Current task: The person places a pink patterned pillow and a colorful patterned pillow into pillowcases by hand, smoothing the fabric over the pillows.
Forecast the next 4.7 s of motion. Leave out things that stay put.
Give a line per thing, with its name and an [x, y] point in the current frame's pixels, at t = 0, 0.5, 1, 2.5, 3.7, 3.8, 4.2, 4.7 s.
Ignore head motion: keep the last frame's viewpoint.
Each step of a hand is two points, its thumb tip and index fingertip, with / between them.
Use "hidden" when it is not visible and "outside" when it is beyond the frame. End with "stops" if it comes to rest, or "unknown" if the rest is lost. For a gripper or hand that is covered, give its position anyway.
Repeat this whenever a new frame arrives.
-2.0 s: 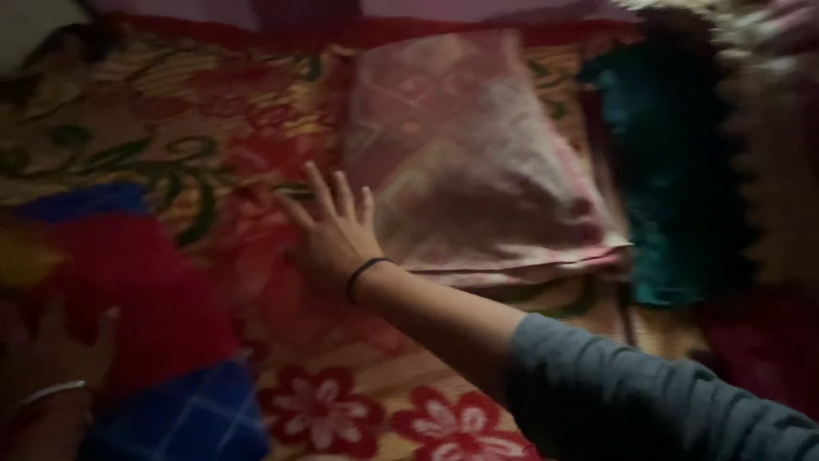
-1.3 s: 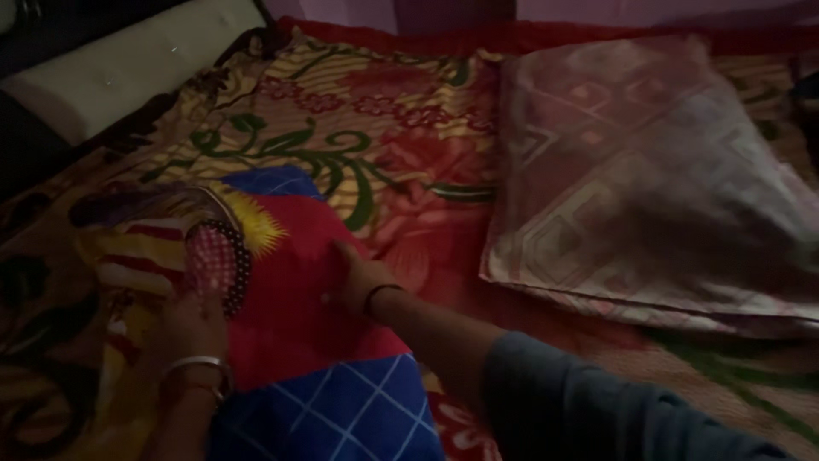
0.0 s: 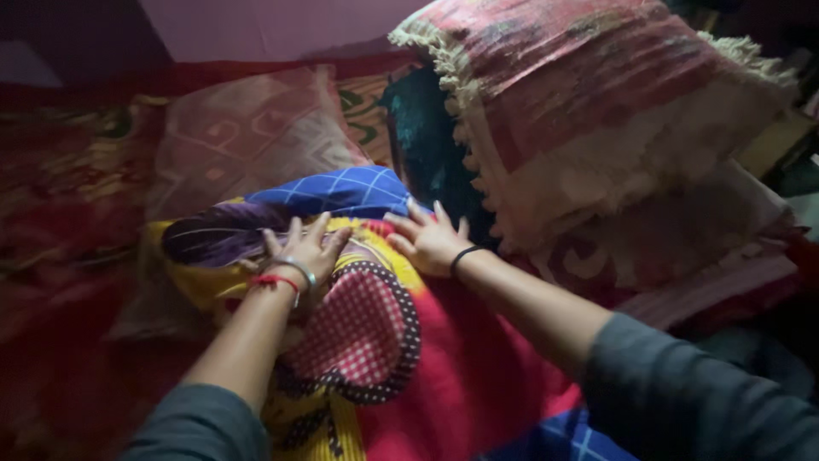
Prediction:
colorful patterned pillow: [397, 346] [391, 336] [378, 264] [371, 319] [287, 174] [291, 183] [283, 180] [262, 160]
left hand: [355, 237]/[350, 222] [319, 219]/[302, 226] [269, 81]/[253, 83] [281, 271]/[215, 279] [263, 228]/[252, 182] [275, 207]/[225, 175] [230, 198]/[181, 190] [156, 140]/[123, 139]
right hand: [386, 242]/[386, 215] [389, 240]/[402, 217] [388, 126]/[404, 114] [400, 244]/[422, 212] [311, 193]/[318, 154] [323, 211]/[330, 177] [369, 183]/[379, 173] [352, 157]/[371, 144]

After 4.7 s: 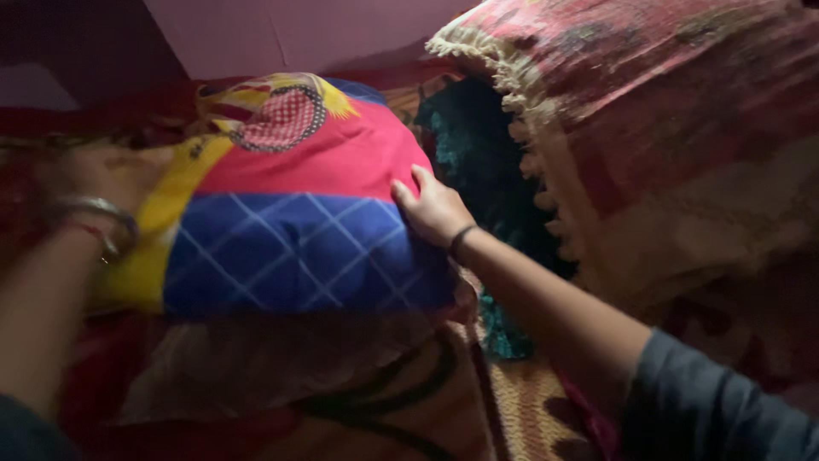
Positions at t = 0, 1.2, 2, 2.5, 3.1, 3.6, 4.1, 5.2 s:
colorful patterned pillow: [288, 192] [306, 216] [303, 212] [288, 201] [280, 204] [299, 131] stops
red fringed pillow: [665, 134] [665, 134] [665, 134] [665, 134] [665, 134] [665, 134] [606, 161] [419, 238]
left hand: [171, 172]/[138, 171] [190, 153]/[154, 182] [190, 138]/[188, 130] [289, 174]/[267, 145] [294, 219]/[269, 194] [465, 204]/[442, 164] [670, 76]/[607, 56] [338, 221]/[338, 205]
right hand: [394, 184]/[416, 165] [388, 128]/[400, 125] [345, 104]/[345, 87] [294, 184]/[290, 147] [311, 227]/[307, 190] [480, 221]/[469, 172] [668, 76]/[664, 31] [504, 210]/[493, 180]

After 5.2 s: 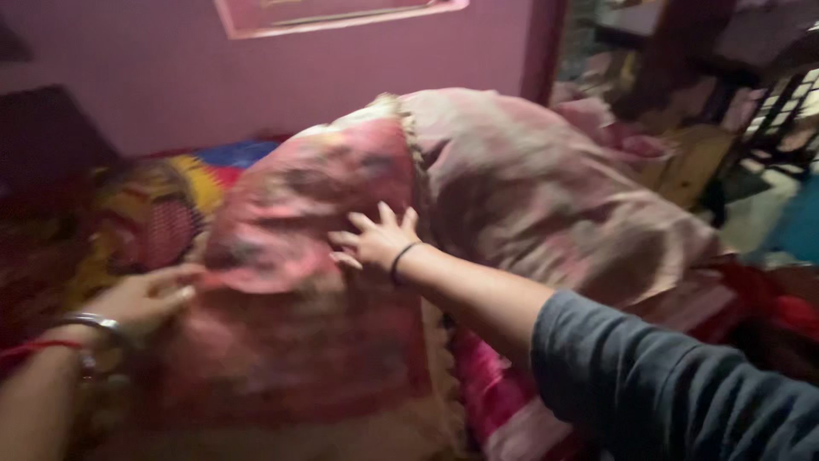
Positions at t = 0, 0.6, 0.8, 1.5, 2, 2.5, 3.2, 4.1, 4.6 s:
red fringed pillow: [307, 288] [317, 286] [309, 277] [148, 287] [101, 284] [246, 214] stops
plump pink patterned pillow: [544, 199] [544, 199] [544, 199] [544, 199] [544, 199] [544, 199] [499, 227] [473, 239] [454, 233]
left hand: [199, 289]/[205, 274] [230, 220]/[199, 234] [234, 223]/[221, 204] [107, 216]/[118, 199] [150, 257]/[111, 233] [298, 202]/[273, 174] [422, 199]/[402, 178] [357, 227]/[351, 217] [392, 117]/[366, 94]
right hand: [335, 263]/[333, 238] [361, 225]/[383, 189] [359, 219]/[384, 167] [178, 195]/[181, 162] [174, 264]/[179, 227] [322, 206]/[320, 177] [420, 191]/[421, 155] [420, 211]/[424, 167] [420, 147]/[432, 131]

